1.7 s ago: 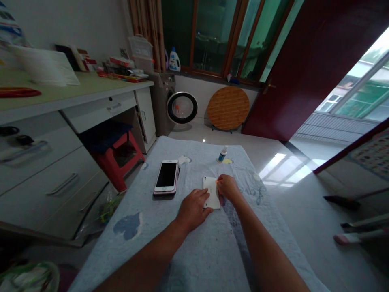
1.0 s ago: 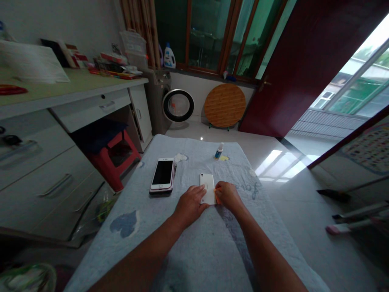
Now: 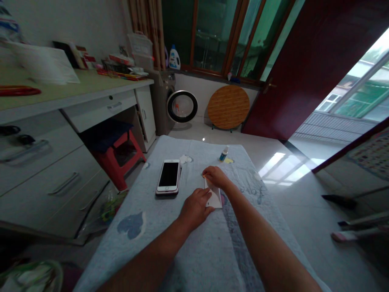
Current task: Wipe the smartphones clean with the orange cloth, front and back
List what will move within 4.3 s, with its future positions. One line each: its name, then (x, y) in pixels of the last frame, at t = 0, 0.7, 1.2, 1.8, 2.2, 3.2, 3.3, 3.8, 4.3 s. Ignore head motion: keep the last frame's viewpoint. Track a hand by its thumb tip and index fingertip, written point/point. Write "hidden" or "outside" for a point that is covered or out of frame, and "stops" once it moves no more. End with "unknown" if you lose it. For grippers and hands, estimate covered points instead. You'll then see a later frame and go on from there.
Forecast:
orange cloth: (205, 176) (220, 192) (224, 214) (212, 209) (211, 210) (217, 178) (217, 178) (210, 206) (209, 176)
left hand: (213, 208)/(214, 195) (213, 209)/(214, 195) (206, 201)/(214, 194) (207, 201)/(213, 195) (206, 202)/(213, 195) (208, 209)/(211, 194) stops
right hand: (206, 175)/(202, 175) (221, 191)/(219, 187) (228, 215)/(221, 214) (213, 208)/(210, 210) (212, 208)/(209, 209) (218, 178)/(214, 177) (218, 178)/(214, 177) (211, 205)/(206, 206) (210, 176)/(207, 176)

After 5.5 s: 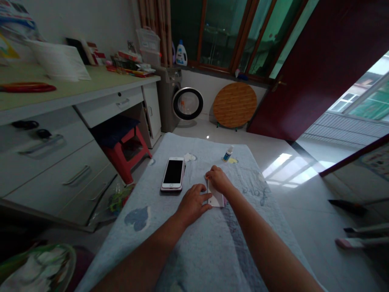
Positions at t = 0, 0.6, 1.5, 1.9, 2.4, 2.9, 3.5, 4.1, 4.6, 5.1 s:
orange cloth: (207, 178) (210, 188) (218, 210) (218, 210) (221, 207) (221, 183) (208, 174) (219, 176) hidden hidden
left hand: (211, 207)/(213, 197) (207, 206)/(212, 188) (204, 206)/(213, 193) (209, 207)/(213, 193) (212, 208)/(213, 193) (212, 207)/(214, 193) (211, 206)/(214, 193) (212, 207)/(214, 192) (212, 208)/(213, 194) (213, 208)/(211, 198)
right hand: (209, 177)/(206, 178) (207, 201)/(204, 203) (218, 211)/(215, 214) (218, 211)/(214, 213) (223, 208)/(219, 208) (223, 182)/(220, 180) (211, 174)/(208, 174) (221, 175)/(218, 175) (208, 175)/(206, 176) (207, 189)/(205, 189)

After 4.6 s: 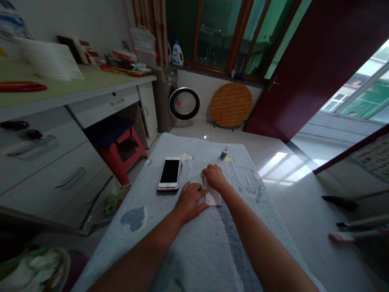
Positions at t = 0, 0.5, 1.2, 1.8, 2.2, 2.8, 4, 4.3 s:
orange cloth: hidden hidden hidden (215, 189) (211, 195) (214, 205) (215, 175) (206, 175)
right hand: (205, 174)/(203, 175) (204, 188)/(202, 188) (207, 197)/(203, 197) (216, 186)/(212, 186) (211, 194)/(208, 195) (214, 205)/(213, 206) (216, 175)/(213, 175) (207, 173)/(204, 174)

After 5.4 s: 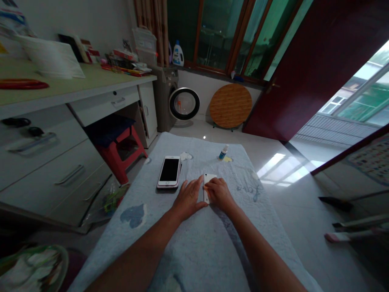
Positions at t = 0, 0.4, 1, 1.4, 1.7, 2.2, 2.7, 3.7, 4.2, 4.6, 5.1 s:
orange cloth: (207, 189) (212, 178) (216, 209) (223, 197) (231, 197) (242, 201) (239, 204) (253, 216) stops
left hand: (205, 202)/(204, 177) (206, 205)/(209, 188) (207, 204)/(208, 188) (206, 204)/(209, 189) (206, 204)/(209, 190) (207, 206)/(207, 188) (206, 204)/(207, 190) (207, 205)/(208, 192) (209, 204)/(209, 193) (209, 204)/(209, 192) (209, 204)/(214, 192)
right hand: (207, 188)/(204, 188) (213, 177)/(209, 176) (212, 202)/(207, 198) (218, 192)/(214, 188) (226, 191)/(224, 184) (234, 191)/(230, 189) (230, 193)/(225, 192) (214, 197)/(217, 196) (215, 196)/(219, 191) (214, 196)/(219, 194) (216, 196)/(218, 188)

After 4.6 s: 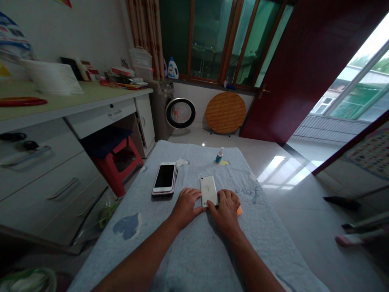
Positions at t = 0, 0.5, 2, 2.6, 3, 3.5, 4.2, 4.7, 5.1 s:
small white smartphone: (208, 191) (211, 189) (212, 193) (242, 181) stops
left hand: (206, 209)/(206, 196) (206, 209)/(210, 196) (194, 196)/(200, 192) (195, 197)/(199, 193) (196, 199)/(200, 194) (182, 181)/(180, 168) (174, 181)/(159, 169) (173, 181)/(162, 168) (173, 181)/(162, 166)
right hand: (211, 200)/(216, 198) (213, 199)/(215, 191) (215, 204)/(218, 189) (241, 184)/(247, 179) (237, 186)/(245, 182) stops

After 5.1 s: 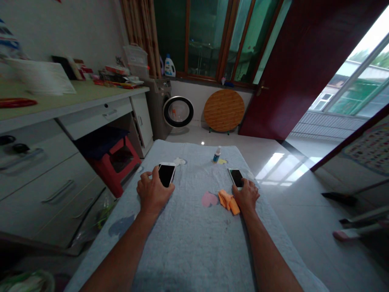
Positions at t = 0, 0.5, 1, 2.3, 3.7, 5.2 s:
orange cloth: (229, 202) (229, 202) (220, 195) (193, 197) (192, 181) (189, 211)
white smartphone with black screen: (165, 177) (181, 177) (196, 193) (201, 195) stops
left hand: (169, 182)/(158, 167) (183, 187)/(179, 169) (196, 202)/(194, 186) (204, 213)/(201, 194) (203, 212)/(203, 199) (204, 216)/(201, 195)
right hand: (236, 185)/(242, 179) (236, 186)/(242, 179) (223, 197)/(222, 196) (206, 202)/(201, 204) (204, 178)/(203, 179) (204, 210)/(203, 212)

